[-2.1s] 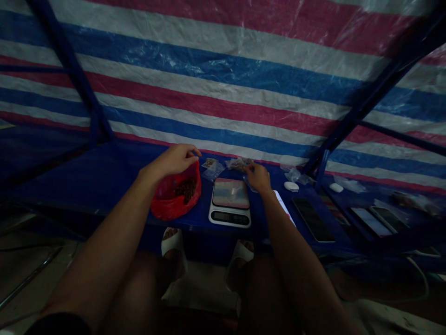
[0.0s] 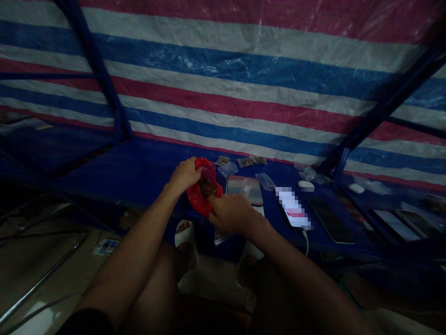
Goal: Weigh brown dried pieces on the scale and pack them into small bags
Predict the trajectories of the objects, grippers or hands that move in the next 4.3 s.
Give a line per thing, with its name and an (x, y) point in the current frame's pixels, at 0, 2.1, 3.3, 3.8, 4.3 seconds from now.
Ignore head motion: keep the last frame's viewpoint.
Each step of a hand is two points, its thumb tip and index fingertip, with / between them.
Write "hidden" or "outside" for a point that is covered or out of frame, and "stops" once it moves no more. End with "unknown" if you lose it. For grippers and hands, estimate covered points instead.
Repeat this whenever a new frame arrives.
small clear zip bag: (220, 234) (221, 191) (223, 166) (220, 167) (222, 171)
left hand: (202, 171)/(199, 164) (198, 151)/(194, 150) (219, 167)/(215, 167) (221, 170)/(217, 167) (226, 171)/(220, 173)
right hand: (212, 210)/(214, 207) (216, 174)/(216, 181) (230, 167)/(229, 159) (216, 170)/(216, 168) (222, 175)/(220, 177)

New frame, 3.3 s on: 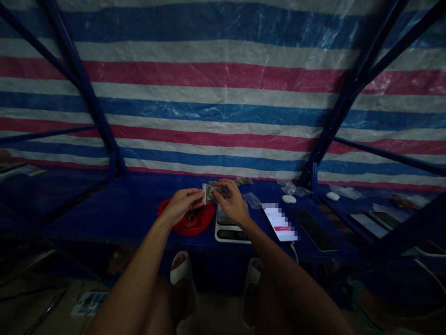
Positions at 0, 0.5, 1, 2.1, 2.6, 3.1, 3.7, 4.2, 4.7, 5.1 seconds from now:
small clear zip bag: (211, 193) (207, 194) (210, 197) (192, 189) (187, 206) (187, 205) (187, 202) (186, 201) (189, 198) (216, 189)
left hand: (207, 194)/(204, 194) (209, 197)/(206, 194) (213, 197)/(209, 199) (199, 193)/(198, 186) (186, 214)/(189, 201) (184, 214)/(189, 202) (185, 213)/(188, 201) (180, 208)/(189, 200) (194, 206)/(196, 194) (221, 203)/(222, 183)
right hand: (217, 192)/(215, 186) (204, 197)/(205, 195) (211, 201)/(210, 202) (215, 192)/(215, 193) (216, 191)/(216, 194) (218, 189)/(220, 193) (221, 188)/(222, 193) (223, 188)/(224, 193) (223, 190)/(223, 193) (220, 194)/(219, 197)

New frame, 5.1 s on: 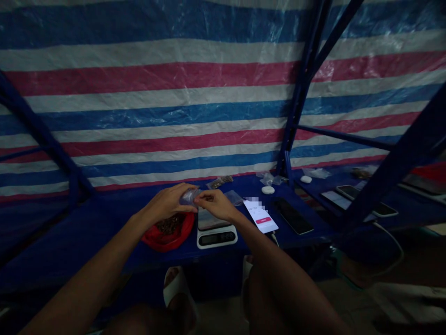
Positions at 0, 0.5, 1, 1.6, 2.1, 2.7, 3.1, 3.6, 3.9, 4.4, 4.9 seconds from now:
small clear zip bag: (190, 196) (207, 182) (220, 189) stops
small clear zip bag: hidden hidden hidden (186, 202) (188, 199) (190, 201) (187, 203) (188, 205) (188, 204) (187, 206) (167, 212)
left hand: (197, 210)/(197, 189) (202, 193)/(200, 182) unknown
right hand: (194, 201)/(194, 204) (217, 183)/(216, 186) (227, 189)/(228, 188) (187, 208)/(189, 206) (186, 210)/(185, 212) (191, 210)/(189, 213) (190, 210)/(189, 212) (186, 209)/(187, 216) (186, 209)/(186, 214) (191, 205)/(194, 208) (175, 207)/(174, 210)

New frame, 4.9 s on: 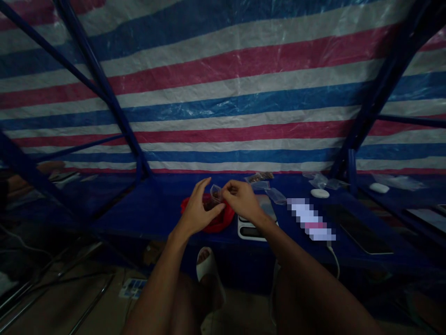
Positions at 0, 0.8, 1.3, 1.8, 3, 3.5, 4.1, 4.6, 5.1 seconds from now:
small clear zip bag: (215, 195) (204, 200) (210, 199) (209, 200) (228, 181) (230, 179) (229, 185) stops
small clear zip bag: (254, 178) (254, 178) (254, 178) (254, 178) (254, 178) (254, 178) (253, 180) (237, 169) (225, 188)
left hand: (220, 201)/(214, 181) (207, 209)/(205, 199) (208, 212)/(212, 197) (209, 210)/(211, 198) (236, 188)/(234, 185) (233, 181)/(235, 177) (228, 172)/(230, 173) (229, 170)/(227, 174) (224, 185)/(222, 188)
right hand: (223, 192)/(222, 195) (233, 184)/(233, 190) (235, 183)/(237, 190) (239, 184)/(239, 190) (262, 178)/(260, 182) (276, 174)/(273, 175) (254, 180)/(253, 178) (241, 171)/(237, 166) (232, 189)/(228, 185)

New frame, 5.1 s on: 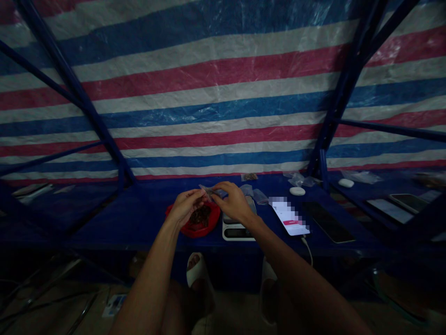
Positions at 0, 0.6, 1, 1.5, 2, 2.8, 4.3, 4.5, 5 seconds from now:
small clear zip bag: (207, 194) (211, 203) (212, 204) (203, 201) (187, 208) (192, 205) stops
left hand: (206, 191)/(205, 194) (215, 198)/(212, 204) (207, 204)/(205, 208) (212, 205)/(208, 190) (192, 216)/(191, 204) (188, 217)/(196, 201) (192, 211)/(197, 201) (192, 210)/(199, 202) (190, 204)/(199, 202)
right hand: (213, 194)/(210, 190) (213, 201)/(212, 206) (218, 199)/(218, 202) (212, 196)/(210, 201) (210, 203)/(215, 202) (218, 197)/(214, 193) (214, 199)/(211, 199) stops

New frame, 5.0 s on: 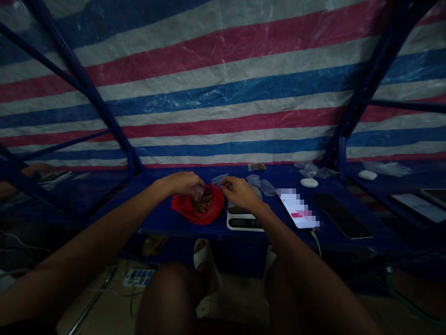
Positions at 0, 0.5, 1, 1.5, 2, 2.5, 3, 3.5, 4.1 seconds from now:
red plastic bag of dried pieces: (199, 205) (199, 205) (199, 205) (199, 205) (201, 199) (194, 194) (199, 202) (205, 206) (205, 206)
small clear zip bag: (198, 191) (211, 177) (216, 178) (234, 165) (236, 175) stops
small clear zip bag: (256, 167) (256, 167) (256, 167) (254, 166) (252, 165) (241, 168) (224, 172) (204, 185) (207, 191)
left hand: (194, 192)/(204, 191) (213, 180)/(215, 166) (214, 187)/(209, 171) (187, 190)/(178, 188) (188, 187)/(189, 185) (217, 202)/(215, 206) (209, 195)/(216, 195) (204, 180)/(204, 187) (208, 191)/(208, 194)
right hand: (221, 187)/(218, 188) (215, 182)/(215, 180) (226, 181)/(228, 182) (242, 166)/(247, 165) (252, 167)/(250, 165) unknown

